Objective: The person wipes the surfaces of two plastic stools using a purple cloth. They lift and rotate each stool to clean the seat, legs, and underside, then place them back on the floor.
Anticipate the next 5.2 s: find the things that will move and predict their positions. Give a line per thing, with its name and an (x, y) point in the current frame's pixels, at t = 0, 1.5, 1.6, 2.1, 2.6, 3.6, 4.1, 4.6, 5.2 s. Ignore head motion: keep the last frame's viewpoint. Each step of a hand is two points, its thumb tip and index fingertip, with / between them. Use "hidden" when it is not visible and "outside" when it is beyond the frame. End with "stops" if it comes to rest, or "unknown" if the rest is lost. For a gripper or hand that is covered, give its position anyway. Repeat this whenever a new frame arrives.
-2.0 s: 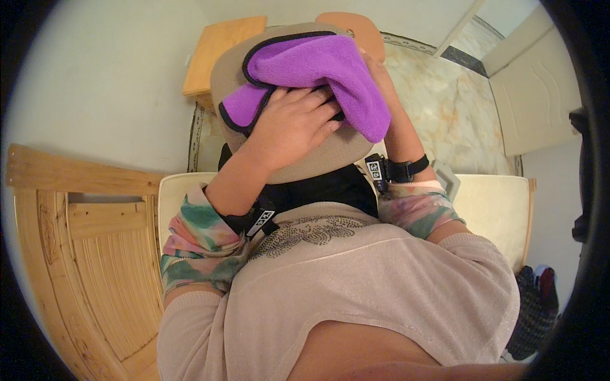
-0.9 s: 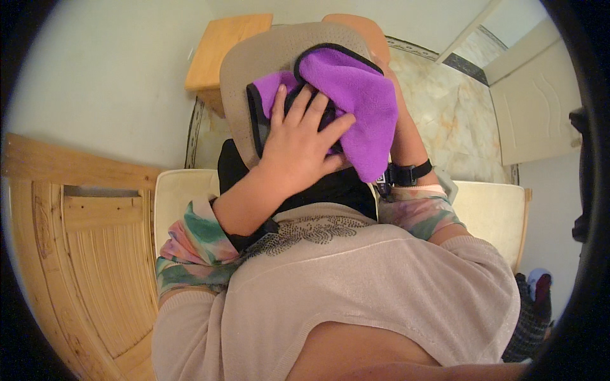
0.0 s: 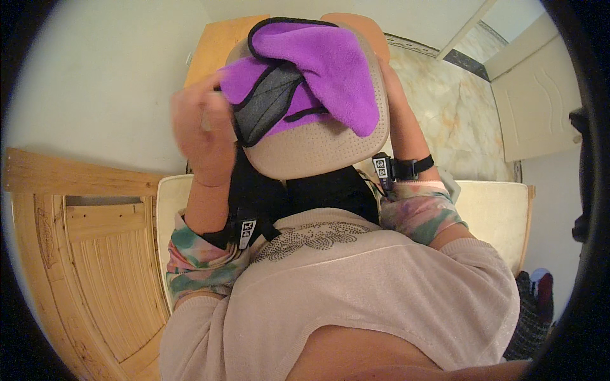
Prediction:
beige plastic stool: (310, 100) (293, 106) (296, 106) (292, 103) (304, 104) (262, 92) (249, 107) (245, 122) (248, 132)
purple and grey cloth: (297, 81) (324, 93) (334, 69) (338, 123) (281, 148) (360, 93) (300, 162) (264, 120) (247, 89)
left hand: (233, 99)/(227, 78) (226, 118)/(233, 107) (223, 118)/(232, 109) (218, 115)/(240, 108) (227, 130)/(246, 120) (203, 128)/(219, 144) (243, 160)/(242, 172) (257, 178)/(252, 176) (254, 166)/(252, 171)
right hand: (374, 52)/(360, 53) (302, 83)/(297, 50) (326, 51)/(330, 21) (321, 146)/(329, 93) (261, 165)/(232, 145) (372, 71)/(367, 56) (300, 171)/(288, 133) (248, 95)/(225, 68) (239, 95)/(228, 42)

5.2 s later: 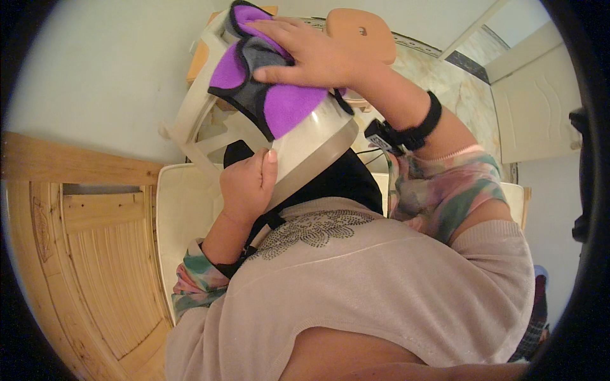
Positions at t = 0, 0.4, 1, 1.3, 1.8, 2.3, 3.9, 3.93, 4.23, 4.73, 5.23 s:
beige plastic stool: (265, 119) (259, 99) (245, 115) (250, 112) (266, 101) (262, 85) (240, 102) (240, 102) (241, 109) (245, 116) (231, 105)
purple and grey cloth: (272, 74) (308, 135) (340, 124) (337, 123) (341, 129) (320, 143) (314, 155) (313, 154) (331, 98) (278, 59) (311, 114)
left hand: (270, 153)/(267, 159) (259, 174)/(249, 179) (190, 181)/(203, 179) (178, 178)/(176, 161) (265, 155)/(251, 134) (274, 147)/(264, 156) (200, 152)/(197, 170) (198, 151)/(195, 170) (186, 151)/(179, 176) (191, 159)/(182, 182) (155, 154)/(168, 173)
right hand: (261, 80)/(251, 26) (309, 157)/(299, 95) (326, 105)/(310, 104) (322, 107)/(310, 98) (324, 128)/(319, 117) (325, 177)/(309, 150) (315, 162)/(307, 147) (314, 160)/(306, 145) (342, 108)/(345, 90) (285, 67)/(274, 37) (313, 117)/(311, 97)

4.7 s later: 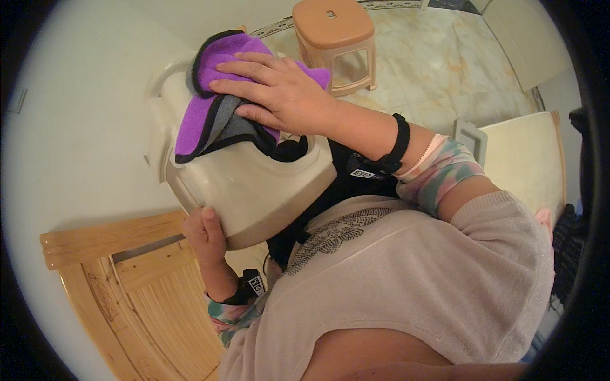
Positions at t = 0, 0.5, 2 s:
beige plastic stool: (240, 152) (225, 147) (259, 139)
purple and grey cloth: (238, 97) (303, 125) (292, 99)
left hand: (205, 208)/(208, 227) (178, 211)/(195, 222) (255, 189)/(243, 173)
right hand: (250, 100)/(223, 81) (305, 127)/(297, 108) (290, 100)/(277, 79)

